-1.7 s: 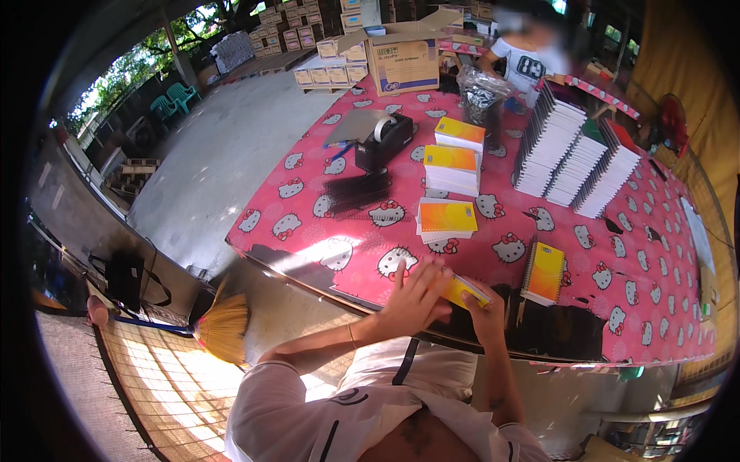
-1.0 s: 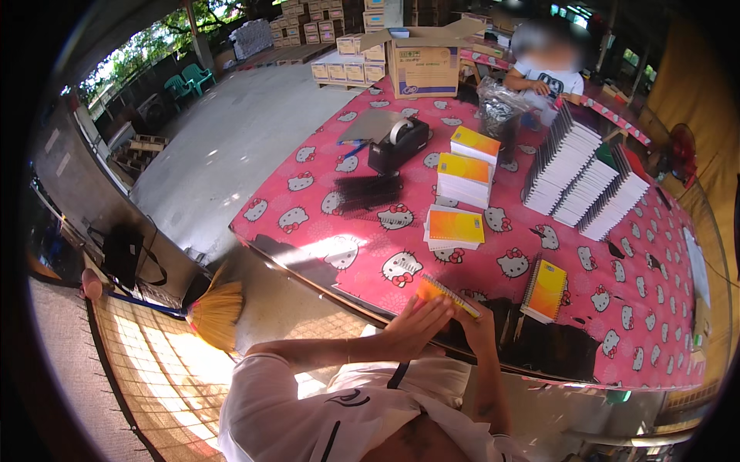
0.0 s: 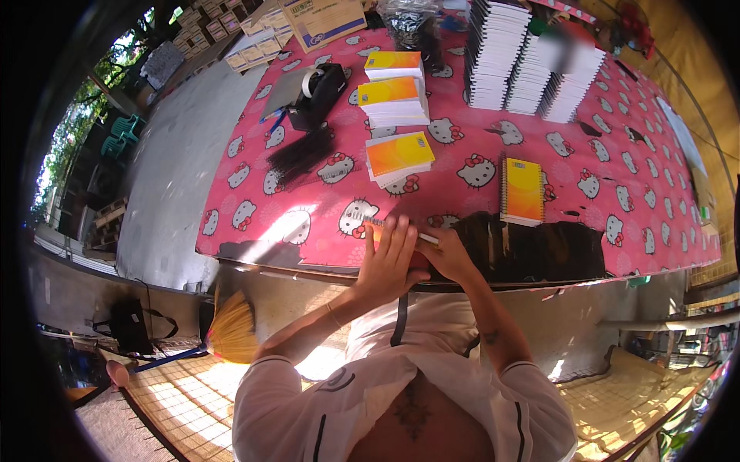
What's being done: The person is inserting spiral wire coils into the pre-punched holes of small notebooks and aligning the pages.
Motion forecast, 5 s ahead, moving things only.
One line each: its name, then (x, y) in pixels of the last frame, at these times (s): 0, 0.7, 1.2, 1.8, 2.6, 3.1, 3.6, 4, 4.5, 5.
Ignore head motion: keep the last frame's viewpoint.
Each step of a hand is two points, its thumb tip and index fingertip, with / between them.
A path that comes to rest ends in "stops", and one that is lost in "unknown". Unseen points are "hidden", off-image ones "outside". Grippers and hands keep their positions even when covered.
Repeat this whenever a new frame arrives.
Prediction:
small yellow-orange notebook: (404, 236) (399, 237) (404, 239) (406, 244) (516, 174) (522, 188) stops
black spiral wire coil: (395, 228) (395, 229) (399, 233) (403, 234) (499, 187) stops
left hand: (428, 274)/(413, 227) (434, 274)/(420, 225) (424, 252)/(427, 223) (415, 246)/(418, 232) (484, 190)/(497, 182) (498, 197)/(510, 192) (397, 169)/(400, 153) (397, 156)/(398, 150) (396, 147)/(394, 144) (396, 149)/(395, 144)
right hand: (413, 242)/(409, 227) (413, 246)/(412, 237) (411, 251)/(408, 238) (425, 249)/(425, 233) (525, 216)/(542, 191) (524, 224)/(540, 195) (492, 217)/(495, 197) (429, 191)/(437, 168) (427, 170)/(426, 153) (438, 165)/(426, 150)

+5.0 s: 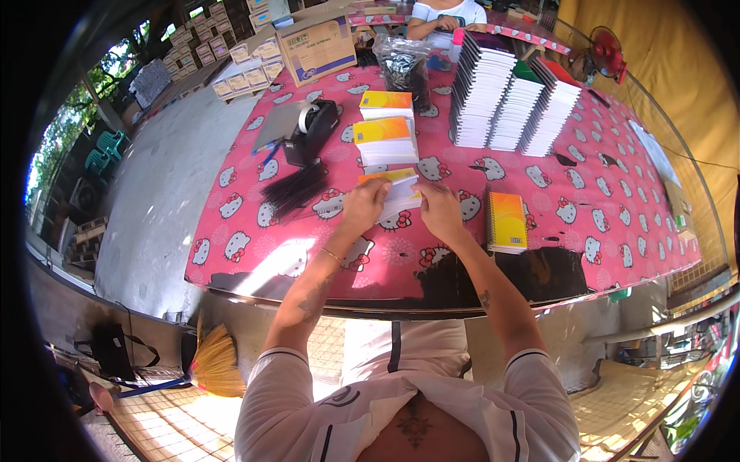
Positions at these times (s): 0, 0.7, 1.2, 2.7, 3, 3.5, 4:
small yellow-orange notebook: (388, 181) (422, 239) (419, 243) (419, 256) (415, 259) (423, 262) (420, 265)
black spiral wire coil: hidden hidden hidden (365, 233) (362, 233) (366, 232) (387, 241)
left hand: (389, 186)/(386, 181) (413, 234)/(422, 221) (408, 249)/(407, 223) (398, 247)/(389, 217) (387, 249)/(386, 227) (411, 284)/(389, 238) (416, 286)/(397, 244)
right hand: (428, 201)/(416, 187) (431, 236)/(435, 206) (429, 242)/(432, 234) (427, 257)/(421, 247) (426, 260)/(421, 249) (425, 264)/(420, 251) (420, 270)/(415, 257)

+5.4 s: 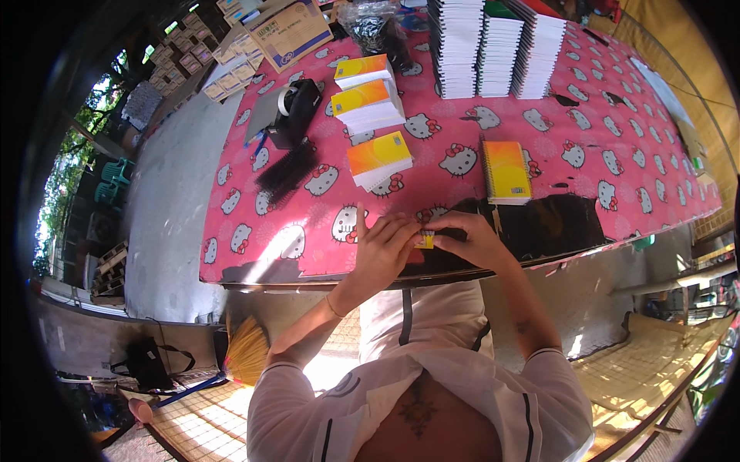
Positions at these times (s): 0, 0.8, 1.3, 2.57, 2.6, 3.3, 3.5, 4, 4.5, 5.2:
small yellow-orange notebook: (410, 239) (472, 191) (509, 169) stops
small yellow-orange notebook: (378, 152) (378, 152) (378, 152) (427, 210) (428, 209) (406, 221) (409, 217) (410, 218) (407, 224) (416, 229)
black spiral wire coil: (405, 231) (500, 193) (529, 169) stops
black spiral wire coil: hidden hidden hidden hidden hidden (353, 222) (332, 217) (339, 214) (345, 210) (358, 204)
left hand: (416, 237)/(416, 227) (470, 183)/(473, 161) (490, 147)/(489, 134) (358, 177)/(357, 170) (334, 173)/(332, 167) (372, 221)/(367, 201) (352, 209)/(347, 193) (361, 215)/(358, 204) (380, 222)/(375, 197) (414, 255)/(389, 212)
right hand: (433, 239)/(428, 224) (485, 195)/(484, 172) (518, 165)/(526, 152) (438, 213)/(442, 192) (438, 212)/(441, 193) (420, 224)/(417, 206) (421, 219)/(414, 209) (422, 222)/(415, 213) (420, 226)/(414, 216) (418, 228)/(414, 216)

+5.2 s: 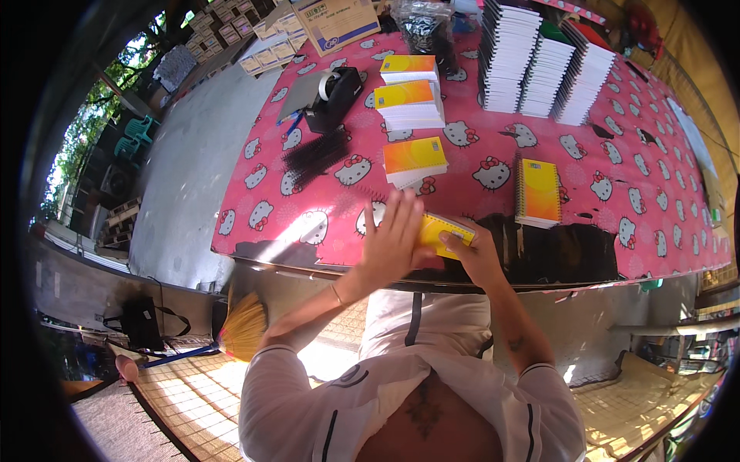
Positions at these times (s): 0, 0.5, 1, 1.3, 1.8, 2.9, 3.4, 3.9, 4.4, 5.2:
small yellow-orange notebook: (439, 236) (433, 237) (430, 237) (431, 239) (434, 243) (540, 190) stops
small yellow-orange notebook: (414, 156) (414, 156) (414, 156) (414, 156) (414, 156) (414, 156) (408, 151) (412, 151) (410, 151) (432, 211)
black spiral wire coil: (385, 202) (409, 226) (419, 228) (423, 230) (429, 234) (522, 188) stops
left hand: (433, 261)/(414, 215) (449, 263)/(432, 215) (453, 276)/(443, 228) (444, 245)/(446, 218) (445, 244)/(447, 232) (508, 196)/(520, 188) (408, 163)/(408, 155) (410, 157)/(410, 149) (410, 157)/(409, 151) (427, 215)/(430, 193)
right hand: (442, 235)/(439, 222) (440, 244)/(436, 229) (436, 249)/(432, 232) (433, 249)/(433, 235) (464, 243)/(460, 235) (542, 226)/(562, 196) (465, 209)/(467, 187) (442, 175)/(440, 154) (448, 171)/(437, 157) (443, 212)/(448, 192)

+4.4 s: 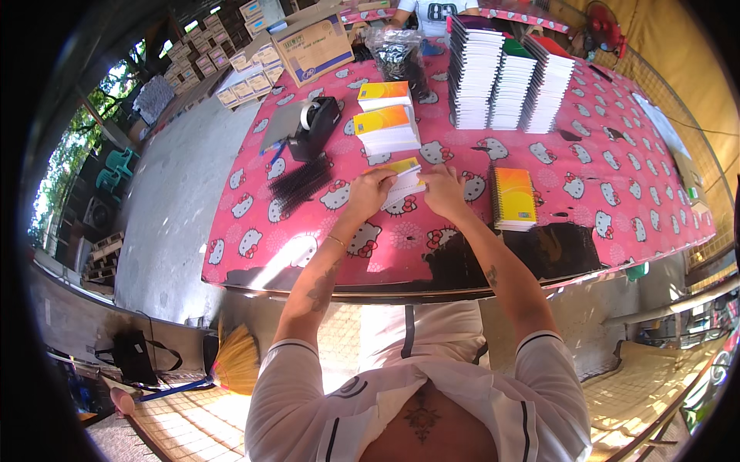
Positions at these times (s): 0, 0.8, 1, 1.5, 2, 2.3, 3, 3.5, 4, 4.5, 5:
small yellow-orange notebook: (394, 172) (420, 225) (435, 225) (431, 229) (431, 229) (428, 241) (429, 243) (428, 247) (418, 242) (415, 249) (420, 248)
black spiral wire coil: hidden hidden hidden (351, 216) (365, 221) (361, 230) (370, 223) (395, 228) (416, 232) (408, 242) (414, 241)
left hand: (395, 178)/(394, 172) (415, 230)/(416, 209) (389, 205)/(386, 186) (366, 211)/(366, 200) (389, 226)/(388, 213) (397, 238)/(397, 224) (423, 271)/(404, 225) (436, 272)/(416, 226) (435, 282)/(426, 245) (445, 278)/(429, 233) (432, 251)/(432, 231)
right hand: (431, 188)/(420, 177) (430, 226)/(433, 208) (443, 227)/(446, 214) (443, 230)/(439, 220) (441, 232)/(436, 224) (440, 243)/(435, 234) (435, 244)/(433, 232) (428, 250)/(426, 235) stops

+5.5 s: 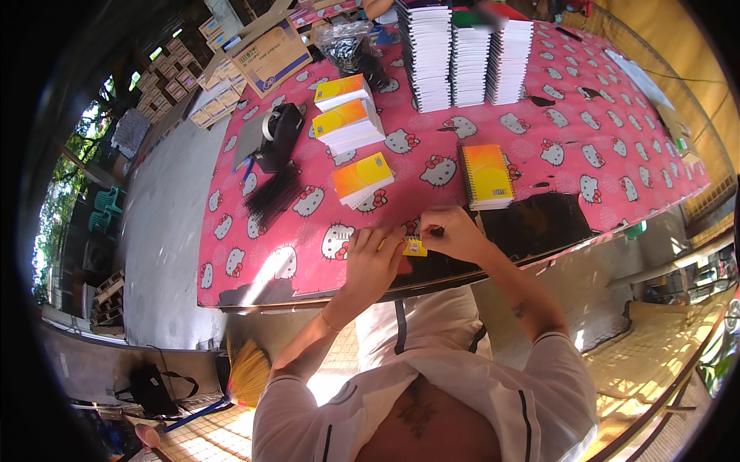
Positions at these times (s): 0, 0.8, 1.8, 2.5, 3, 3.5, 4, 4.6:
small yellow-orange notebook: (398, 246) (489, 174) stops
small yellow-orange notebook: (362, 174) (362, 174) (361, 175) (360, 169) (360, 170) (359, 174) (397, 216) (395, 219)
black spiral wire coil: (393, 238) (509, 168) stops
left hand: (401, 248)/(403, 233) (483, 157)/(488, 144) (359, 190)/(358, 183) (355, 183)/(356, 173) (352, 183)/(354, 174) (349, 180)/(354, 162) (385, 224)/(384, 200) (382, 226)/(383, 203)
right hand: (423, 236)/(423, 231) (500, 165)/(503, 150) (414, 203)/(413, 183) (398, 184)/(394, 170) (398, 182)/(389, 168) (395, 180)/(401, 148) (406, 220)/(410, 191) (425, 218)/(426, 195)

